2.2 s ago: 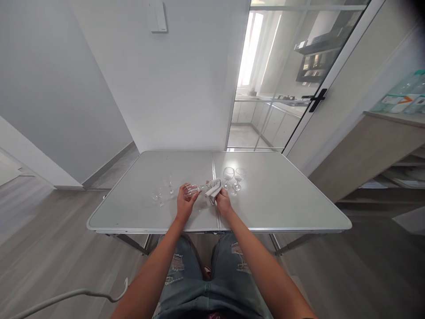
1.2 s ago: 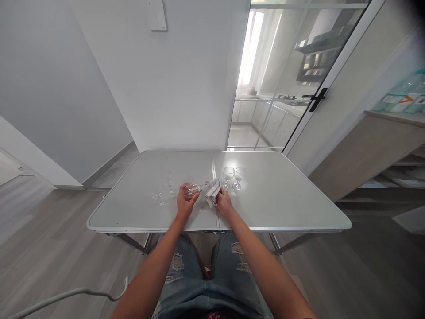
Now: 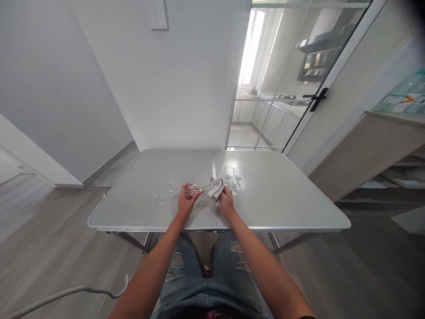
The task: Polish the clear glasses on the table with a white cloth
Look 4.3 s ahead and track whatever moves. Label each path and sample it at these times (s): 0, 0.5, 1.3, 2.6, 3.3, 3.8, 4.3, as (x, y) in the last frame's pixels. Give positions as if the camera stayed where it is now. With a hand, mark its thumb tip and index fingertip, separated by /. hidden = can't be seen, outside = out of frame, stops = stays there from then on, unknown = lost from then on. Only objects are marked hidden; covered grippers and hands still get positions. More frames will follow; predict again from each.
white cloth: (216, 189) (212, 193) (209, 196) (248, 192) stops
clear stemmed glass: (197, 190) (192, 189) (199, 193) (252, 181) (249, 181) stops
left hand: (199, 192)/(193, 185) (195, 190)/(188, 184) (203, 197)/(196, 185) (207, 199)/(195, 204) (206, 198)/(196, 203) (191, 197)/(187, 208) (168, 194)/(152, 192)
right hand: (216, 188)/(214, 183) (214, 191)/(212, 190) (206, 196)/(206, 187) (250, 181)/(249, 184) (246, 183)/(245, 183) stops

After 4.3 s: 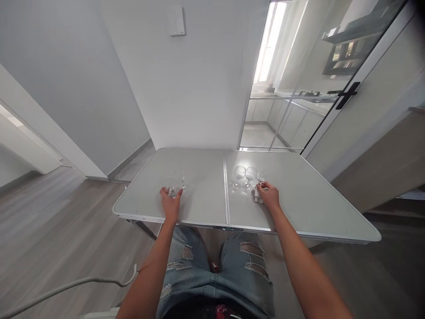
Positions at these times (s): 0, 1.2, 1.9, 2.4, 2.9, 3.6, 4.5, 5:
white cloth: (258, 194) (264, 204) (238, 195) (224, 188) (223, 191) (224, 199) (222, 196) (222, 195)
clear stemmed glass: (171, 192) (214, 188) (215, 190) (217, 190) (219, 193) (221, 198) (219, 195) (219, 195)
left hand: (181, 190)/(166, 186) (218, 194)/(212, 184) (219, 197)/(214, 185) (218, 197)/(214, 185) (217, 197)/(217, 188) (216, 198)/(220, 192) (215, 197)/(218, 190) (215, 196)/(218, 189)
right hand: (258, 185)/(258, 184) (268, 193)/(264, 192) (248, 188)/(246, 187) (228, 197)/(225, 191) (226, 193)/(228, 191) (236, 208)/(233, 215) (230, 206)/(229, 208) (229, 200)/(228, 201)

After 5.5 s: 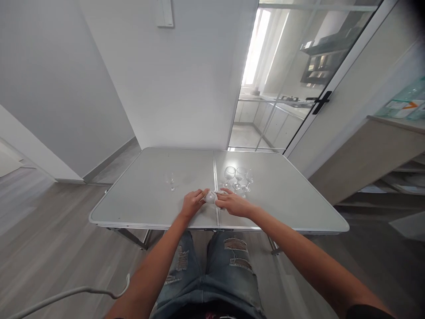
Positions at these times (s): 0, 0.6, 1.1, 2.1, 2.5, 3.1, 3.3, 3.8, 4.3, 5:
right hand: (225, 205)/(221, 210) (218, 198)/(219, 193) (222, 204)/(219, 209) (224, 202)/(219, 208) (223, 202)/(222, 204) (223, 202)/(221, 209) (223, 201)/(222, 209) (218, 195)/(218, 191) (225, 203)/(221, 208) (223, 202)/(221, 207)

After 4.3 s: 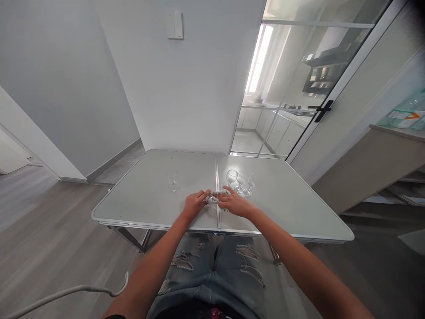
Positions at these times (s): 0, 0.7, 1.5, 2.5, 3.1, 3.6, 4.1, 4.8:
white cloth: (213, 198) (212, 198) hidden (216, 192) (213, 186) (210, 184) (201, 187) (208, 189)
clear stemmed glass: (211, 198) (210, 198) (209, 194) (210, 193) (207, 188) (206, 188) stops
left hand: (207, 201)/(210, 191) (206, 200)/(209, 190) (206, 198)/(208, 189) (208, 198)/(206, 187) (206, 195)/(203, 188) (202, 194)/(202, 194) (204, 198)/(203, 200) (200, 192)/(200, 193)

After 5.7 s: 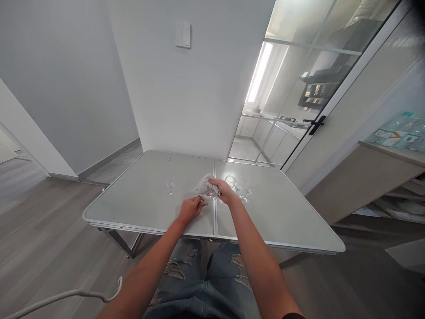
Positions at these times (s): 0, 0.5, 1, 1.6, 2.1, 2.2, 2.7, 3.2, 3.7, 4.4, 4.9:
white cloth: (207, 186) (208, 188) (198, 189) (212, 192) (207, 200) (206, 200) (209, 197) (204, 195) (198, 199) (200, 205) (201, 205)
clear stemmed glass: (205, 193) (204, 194) (205, 194) (206, 194) (196, 195) stops
left hand: (205, 203)/(202, 202) (199, 198)/(199, 199) (201, 202)/(200, 202) (201, 198)/(201, 198) (201, 196)/(202, 193) (201, 195)/(202, 193) (203, 199)/(197, 188) (202, 198)/(195, 187) (199, 196)/(193, 186) (197, 194)/(193, 186) (197, 194)/(195, 187)
right hand: (209, 181)/(207, 184) (207, 197)/(207, 186) (197, 190)/(199, 195) (219, 187)/(216, 188) (211, 195)/(205, 192) (209, 196)/(202, 192) (207, 195)/(208, 191) (205, 200)/(203, 191) (201, 204)/(202, 197) (200, 204)/(202, 200) (201, 205)/(203, 201)

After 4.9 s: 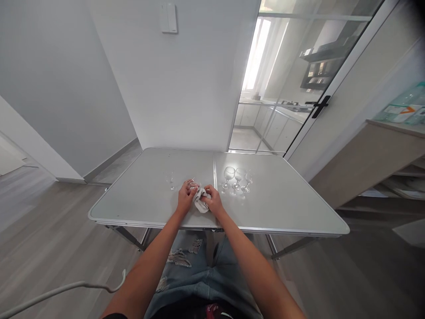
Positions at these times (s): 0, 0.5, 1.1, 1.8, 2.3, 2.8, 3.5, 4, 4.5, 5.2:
left hand: (196, 187)/(194, 181) (194, 187)/(193, 181) (195, 188)/(194, 180) (195, 189)/(197, 183) (197, 191)/(197, 181) (197, 191)/(195, 180) (199, 191)/(194, 180) (197, 191)/(195, 180) (195, 190)/(194, 180) (203, 194)/(197, 182)

